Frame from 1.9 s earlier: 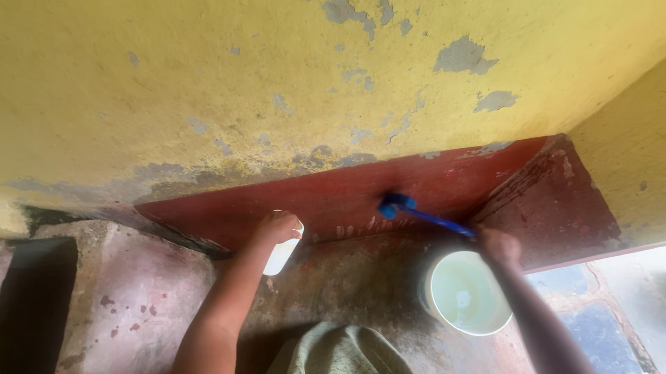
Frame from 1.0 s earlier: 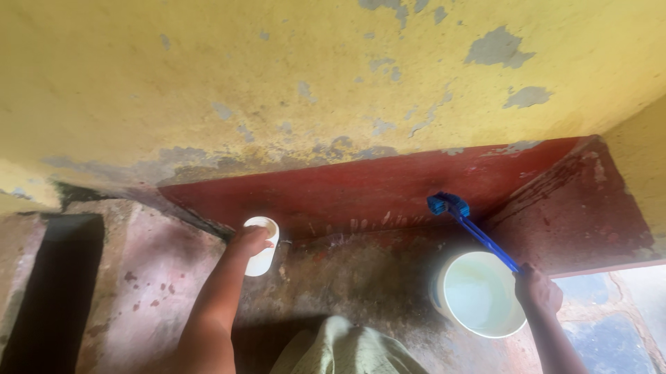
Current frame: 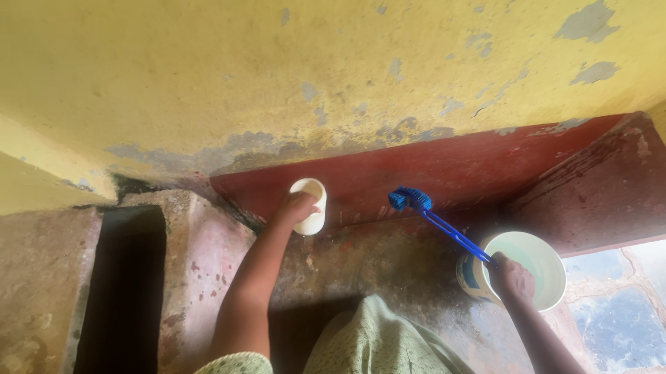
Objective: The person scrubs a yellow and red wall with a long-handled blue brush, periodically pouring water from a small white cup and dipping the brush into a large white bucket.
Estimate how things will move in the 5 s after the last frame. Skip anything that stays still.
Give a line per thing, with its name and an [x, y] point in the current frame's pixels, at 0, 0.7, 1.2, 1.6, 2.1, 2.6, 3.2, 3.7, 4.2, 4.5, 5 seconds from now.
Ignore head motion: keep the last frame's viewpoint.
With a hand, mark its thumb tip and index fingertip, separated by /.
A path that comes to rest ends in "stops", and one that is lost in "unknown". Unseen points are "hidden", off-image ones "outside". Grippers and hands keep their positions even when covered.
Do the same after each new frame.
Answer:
long-handled blue brush: [450, 231] [407, 233] [409, 234] [410, 228] [403, 227] [470, 214] [478, 219] [465, 200] [430, 194] [409, 192] [364, 183]
small white cup: [308, 207] [261, 255] [274, 268] [321, 199] [292, 230] [406, 181] [372, 217] [379, 171] [316, 179] [293, 182] [275, 218]
left hand: [319, 211]/[312, 208] [268, 248]/[266, 244] [290, 247]/[285, 242] [333, 197]/[330, 188] [310, 211]/[304, 211] [427, 169]/[421, 159] [393, 200]/[384, 196] [387, 172]/[384, 165] [360, 179]/[358, 173] [334, 181]/[333, 175] [285, 209]/[278, 206]
right hand: [489, 261]/[491, 263] [442, 257]/[449, 254] [446, 261]/[449, 258] [447, 257]/[454, 257] [442, 255]/[448, 252] [511, 243]/[510, 245] [522, 241]/[523, 245] [510, 221]/[514, 220] [477, 208]/[478, 203] [460, 205]/[461, 203] [409, 186]/[412, 185]

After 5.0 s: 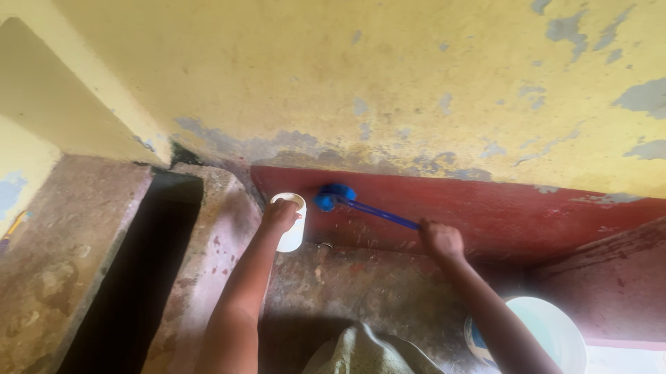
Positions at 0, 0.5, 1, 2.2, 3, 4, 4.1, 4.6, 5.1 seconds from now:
long-handled blue brush: [379, 213] [384, 203] [377, 205] [336, 195] [350, 190] [365, 203] [341, 197] [376, 207] [302, 205]
small white cup: [288, 223] [258, 225] [246, 238] [245, 239] stops
left hand: [300, 217]/[294, 213] [253, 226]/[256, 223] [227, 243]/[240, 234] [228, 240]/[237, 237] [229, 239]/[238, 238] [232, 241]/[238, 240] stops
right hand: [421, 227]/[425, 228] [430, 217]/[434, 215] [420, 215]/[425, 213] [381, 206]/[385, 207] [398, 202]/[402, 203] [406, 209]/[410, 208] [384, 202]/[388, 203] [416, 214]/[422, 215] [338, 201]/[340, 201]

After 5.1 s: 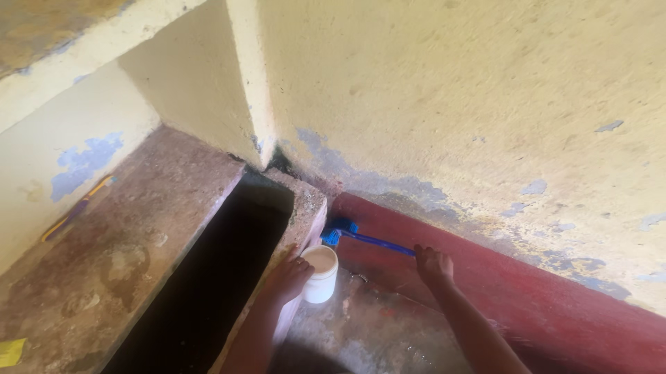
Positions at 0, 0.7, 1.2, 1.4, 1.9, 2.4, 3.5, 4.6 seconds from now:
long-handled blue brush: [379, 242] [467, 282] [524, 309] [533, 321] [525, 304] outside [459, 285] [535, 317]
small white cup: [319, 274] [319, 275] [319, 274] [318, 275] [316, 271] [317, 272] [364, 273] [470, 302]
left hand: [304, 271]/[309, 272] [304, 274]/[309, 272] [300, 271]/[307, 269] [298, 271]/[308, 267] [295, 269]/[303, 263] [299, 271]/[304, 267] [363, 271]/[367, 265] [520, 309]/[493, 304]
right hand: [423, 252]/[422, 250] [526, 313]/[527, 312] [594, 359]/[594, 357] outside [596, 366]/[600, 354] outside [433, 272]/[425, 276] [496, 299]/[485, 302]

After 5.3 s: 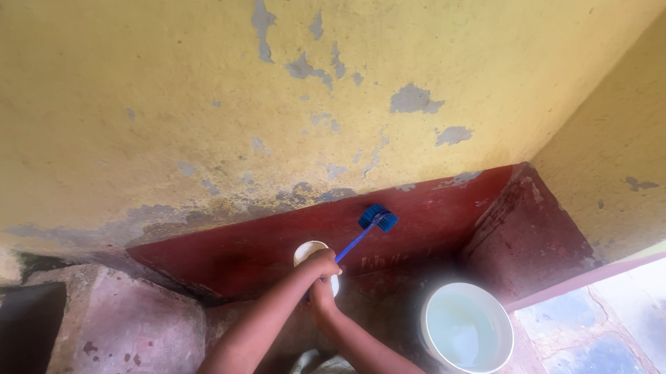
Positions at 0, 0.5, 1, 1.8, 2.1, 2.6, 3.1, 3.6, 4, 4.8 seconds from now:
long-handled blue brush: [349, 247] [355, 246] [373, 265] [478, 321] [478, 341] [475, 351] [481, 342] [425, 285] [344, 263] [288, 234]
small white cup: [316, 267] [322, 266] [348, 274] [448, 328] [440, 343] [439, 341] [458, 315] [349, 249] [254, 262] [143, 150]
left hand: [338, 273]/[330, 270] [339, 271]/[335, 267] [371, 292]/[362, 290] [455, 333]/[450, 332] [449, 337]/[438, 319] [440, 327]/[428, 315] [454, 321]/[455, 313] [351, 257]/[356, 242] [260, 262]/[265, 244] [144, 140]/[152, 113]
right hand: [311, 270]/[310, 271] [314, 268]/[311, 274] [353, 306]/[352, 304] outside outside outside outside [455, 337]/[457, 329] [390, 286]/[392, 274] [337, 239]/[335, 226]

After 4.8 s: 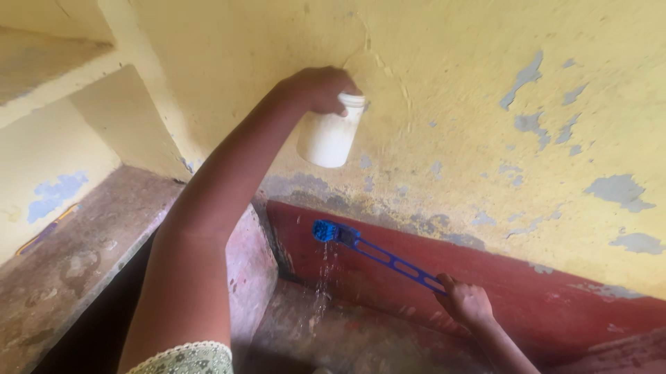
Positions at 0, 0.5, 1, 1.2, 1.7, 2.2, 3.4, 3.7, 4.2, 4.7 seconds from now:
long-handled blue brush: [389, 261] [398, 227] [391, 194] [388, 201] [381, 109] [372, 174] [374, 147] [407, 196] [431, 202] [441, 226]
small white cup: [332, 130] [282, 225] [286, 94] [275, 165] [251, 251] [266, 162] [243, 233] [299, 165] [339, 130] [346, 148]
left hand: [339, 123]/[354, 105] [295, 202]/[304, 189] [290, 77]/[293, 56] [278, 148]/[289, 125] [257, 245]/[267, 229] [273, 158]/[281, 142] [257, 217]/[265, 200] [316, 145]/[320, 133] [335, 108]/[347, 87] [376, 110]/[373, 105]
right hand: [437, 294]/[440, 279] [446, 258]/[442, 235] [444, 229]/[442, 207] [440, 231]/[438, 209] [446, 157]/[448, 139] [439, 190]/[421, 174] [438, 175]/[439, 161] [469, 216]/[457, 198] [492, 238]/[486, 215] [495, 260]/[490, 236]

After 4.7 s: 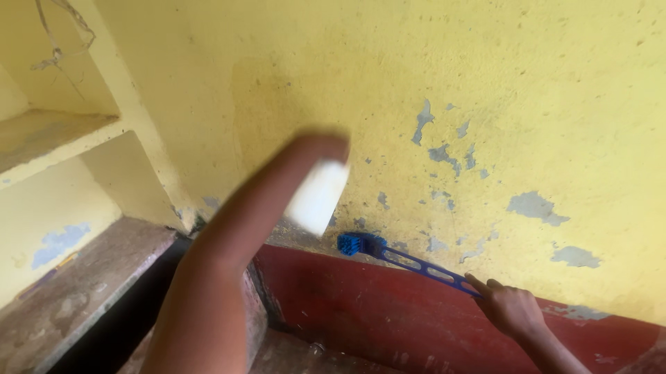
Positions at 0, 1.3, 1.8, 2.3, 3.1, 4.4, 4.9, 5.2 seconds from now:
long-handled blue brush: [418, 266] [397, 289] [391, 303] [429, 319] [589, 311] outside [552, 373] outside
small white cup: [317, 195] [235, 186] [265, 250] [287, 276] [455, 202] [375, 327] [414, 232] [393, 308]
left hand: [341, 161]/[340, 157] [238, 169]/[244, 166] [282, 224]/[280, 223] [310, 253]/[307, 254] [483, 176]/[483, 173] [410, 301]/[404, 288] [448, 246]/[447, 230] [412, 298]/[404, 289]
right hand: [473, 298]/[466, 274] [444, 330]/[442, 302] [438, 341]/[434, 312] outside/[480, 343] outside outside outside outside

